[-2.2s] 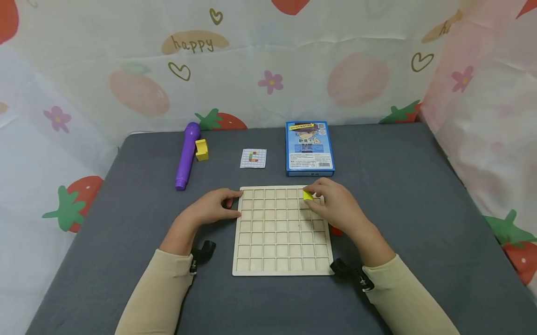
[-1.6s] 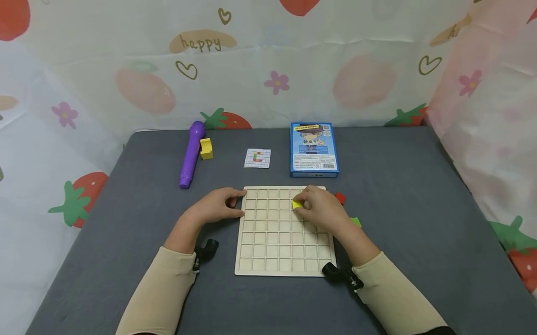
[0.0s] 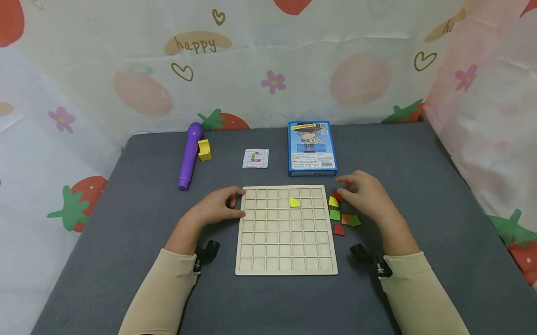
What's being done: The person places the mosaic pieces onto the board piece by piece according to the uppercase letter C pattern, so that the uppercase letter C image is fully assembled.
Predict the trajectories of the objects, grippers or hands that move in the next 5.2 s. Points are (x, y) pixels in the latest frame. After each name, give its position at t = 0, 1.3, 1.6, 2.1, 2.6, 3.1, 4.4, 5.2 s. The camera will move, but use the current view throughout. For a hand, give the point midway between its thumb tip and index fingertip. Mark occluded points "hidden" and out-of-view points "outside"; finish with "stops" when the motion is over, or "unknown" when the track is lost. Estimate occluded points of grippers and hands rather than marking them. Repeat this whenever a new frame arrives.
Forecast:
red square tile: (337, 196) (335, 193) (335, 192) (338, 175) (309, 181) (283, 200) stops
right hand: (329, 186) (330, 191) (327, 191) (330, 177) (303, 183) (281, 200) (315, 189) (323, 201)

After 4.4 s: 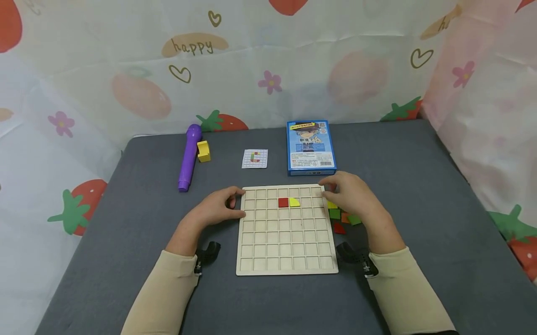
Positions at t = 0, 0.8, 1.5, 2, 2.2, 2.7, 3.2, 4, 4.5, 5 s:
yellow quarter-circle tile: (332, 205) (329, 205) (330, 200) (333, 201) (333, 200) (332, 185) (299, 178) (271, 206) stops
right hand: (314, 188) (323, 201) (324, 200) (327, 192) (327, 198) (327, 186) (298, 179) (270, 204) (271, 204) (290, 192)

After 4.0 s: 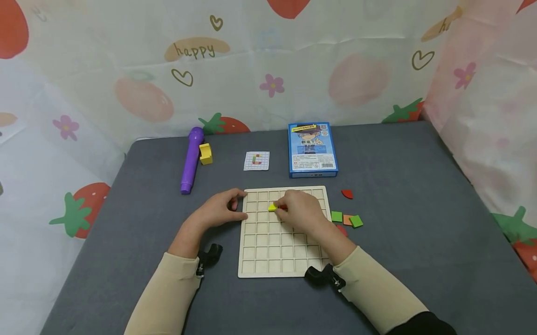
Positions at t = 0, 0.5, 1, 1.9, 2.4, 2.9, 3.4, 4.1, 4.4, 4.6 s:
green square tile: (356, 221) (356, 221) (356, 221) (356, 221) (355, 220) (348, 207) (314, 203) (274, 220) stops
right hand: (272, 205) (273, 206) (292, 193) (338, 207) (347, 218) (340, 207) (310, 205) (271, 219) stops

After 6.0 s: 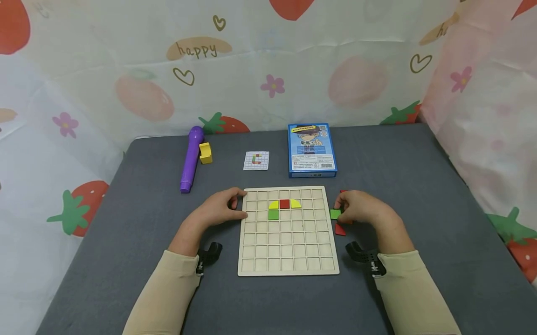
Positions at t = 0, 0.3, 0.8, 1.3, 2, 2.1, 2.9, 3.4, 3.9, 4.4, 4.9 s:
green square tile: (336, 214) (335, 209) (311, 193) (277, 225) stops
red quarter-circle tile: (342, 192) (342, 192) (342, 192) (342, 192) (342, 192) (342, 192) (342, 192) (346, 193) (346, 193) (336, 182) (299, 200)
right hand: (330, 212) (331, 208) (308, 196) (277, 222) (272, 226) (275, 222) (321, 191) (337, 192) (337, 191) (327, 183) (294, 202)

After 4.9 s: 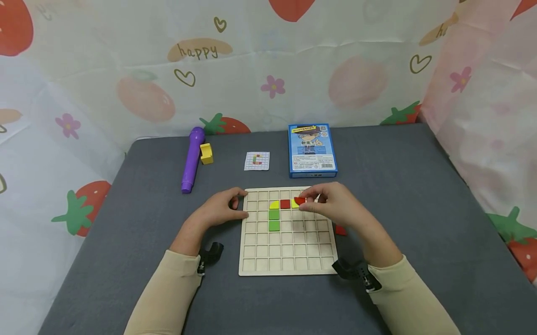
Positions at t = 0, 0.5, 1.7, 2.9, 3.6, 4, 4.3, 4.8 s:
red quarter-circle tile: (300, 200) (275, 241) (274, 237) stops
orange square tile: (349, 218) (349, 218) (349, 218) (341, 213) (288, 242) (286, 237) stops
right hand: (294, 202) (271, 239) (292, 227) (334, 213) (285, 238) (283, 238) (275, 242) (287, 231)

